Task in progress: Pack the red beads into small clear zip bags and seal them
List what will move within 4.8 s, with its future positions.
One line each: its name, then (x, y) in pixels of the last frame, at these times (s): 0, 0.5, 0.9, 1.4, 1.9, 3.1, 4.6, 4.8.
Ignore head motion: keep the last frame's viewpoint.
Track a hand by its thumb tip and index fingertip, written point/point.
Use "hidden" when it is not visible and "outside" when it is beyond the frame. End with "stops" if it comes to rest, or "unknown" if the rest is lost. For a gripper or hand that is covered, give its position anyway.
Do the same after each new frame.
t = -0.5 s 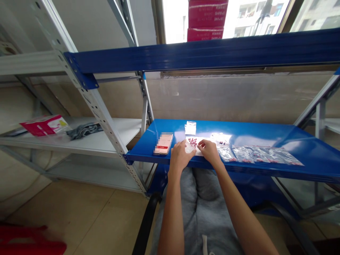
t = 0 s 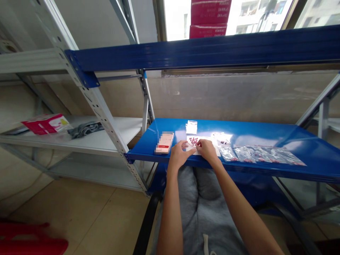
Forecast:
small clear zip bag: (188, 148) (190, 148) (187, 151) (186, 151) (187, 154) stops
right hand: (198, 145)/(197, 146) (197, 146)/(196, 150) (198, 143)/(196, 143) (198, 143)/(195, 144) (192, 141)/(192, 144) (191, 141)/(189, 144) (196, 137)/(195, 140) (199, 141)/(197, 143)

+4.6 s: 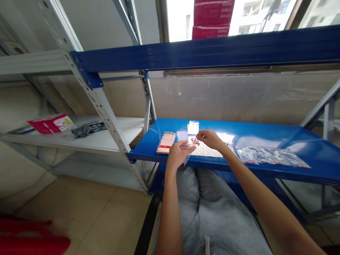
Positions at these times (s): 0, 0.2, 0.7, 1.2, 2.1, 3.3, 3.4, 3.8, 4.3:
small clear zip bag: (187, 154) (187, 154) (187, 155) (189, 150) (189, 151) (195, 154) (194, 156) (198, 148) (198, 148)
left hand: (195, 147)/(189, 141) (195, 147)/(189, 142) (194, 147)/(189, 142) (199, 149)/(193, 143) (198, 148)/(192, 143) (197, 142)/(198, 141) (196, 142)/(196, 141) (194, 143)/(193, 144) (192, 144)/(193, 145)
right hand: (198, 138)/(196, 140) (201, 141)/(199, 143) (200, 144)/(198, 144) (195, 142)/(193, 144) (195, 141)/(195, 144) (201, 148)/(202, 149) (201, 148)/(201, 149) (204, 142)/(204, 140) (204, 142)/(205, 144)

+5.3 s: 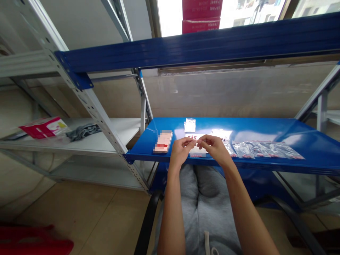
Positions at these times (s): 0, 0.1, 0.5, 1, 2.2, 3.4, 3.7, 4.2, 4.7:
small clear zip bag: (197, 149) (197, 149) (206, 148) (214, 143) (233, 133) stops
small clear zip bag: hidden hidden hidden hidden hidden (198, 121) (200, 143) (198, 143) (192, 142)
left hand: (197, 141)/(196, 142) (196, 141)/(197, 142) (201, 141)/(202, 140) (208, 144)/(206, 136) (223, 131)/(224, 128) (193, 127)/(192, 126) (200, 146)/(196, 137) (204, 143)/(196, 133) (197, 142)/(190, 135)
right hand: (197, 141)/(198, 144) (196, 142)/(197, 144) (204, 140)/(204, 142) (214, 135)/(214, 139) (240, 132)/(239, 131) (198, 117)/(203, 111) (204, 134)/(207, 134) (200, 138)/(201, 143) (202, 134)/(200, 135)

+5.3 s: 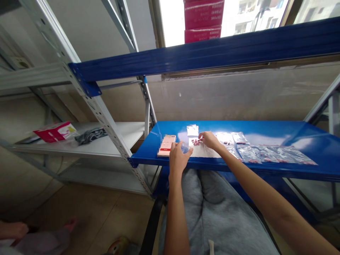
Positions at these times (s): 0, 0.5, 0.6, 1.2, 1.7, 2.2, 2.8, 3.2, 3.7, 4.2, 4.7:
small clear zip bag: (185, 147) (186, 148) (187, 148) (187, 148) (187, 150) (187, 150) (188, 155) stops
right hand: (201, 140)/(199, 140) (200, 135)/(199, 137) (196, 136)/(196, 138) (202, 139)/(199, 141) (201, 142)/(199, 143) (203, 142)/(201, 143) (192, 141)/(191, 143) (201, 143)/(199, 143) (200, 140)/(199, 141) (194, 140)/(191, 142) (200, 142)/(198, 142)

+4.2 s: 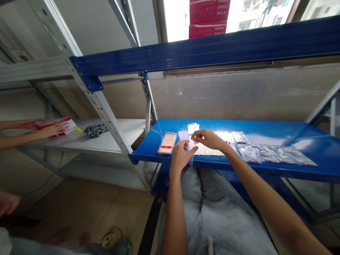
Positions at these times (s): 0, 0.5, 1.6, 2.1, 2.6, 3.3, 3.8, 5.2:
right hand: (195, 138)/(192, 140) (200, 140)/(198, 140) (201, 141)/(199, 141) (200, 142)/(198, 142) (199, 138)/(198, 139) (197, 146)/(197, 150) (199, 146)/(199, 148) (199, 137)/(197, 139)

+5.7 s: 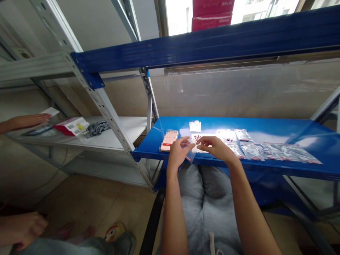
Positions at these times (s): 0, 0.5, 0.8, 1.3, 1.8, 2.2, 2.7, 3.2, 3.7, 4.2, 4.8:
small clear zip bag: (191, 152) (197, 148) (197, 149) (199, 148) (199, 149) (199, 148) (199, 148) (203, 144) (213, 143) (251, 126) (252, 134)
left hand: (194, 144)/(191, 137) (193, 140)/(192, 140) (193, 140)/(193, 141) (194, 138)/(193, 139) (196, 139)/(196, 141) (197, 138)/(198, 142) (195, 139)/(196, 140) (198, 136)/(199, 138) (208, 141)/(207, 137) (247, 131)/(244, 127) (242, 125)/(243, 123)
right hand: (197, 146)/(196, 146) (204, 144)/(201, 138) (204, 141)/(204, 144) (201, 140)/(202, 143) (200, 143)/(200, 145) (198, 141)/(199, 145) (198, 140)/(197, 143) (207, 136)/(205, 132) (214, 140)/(214, 137) (251, 129)/(252, 122) (260, 133)/(262, 129)

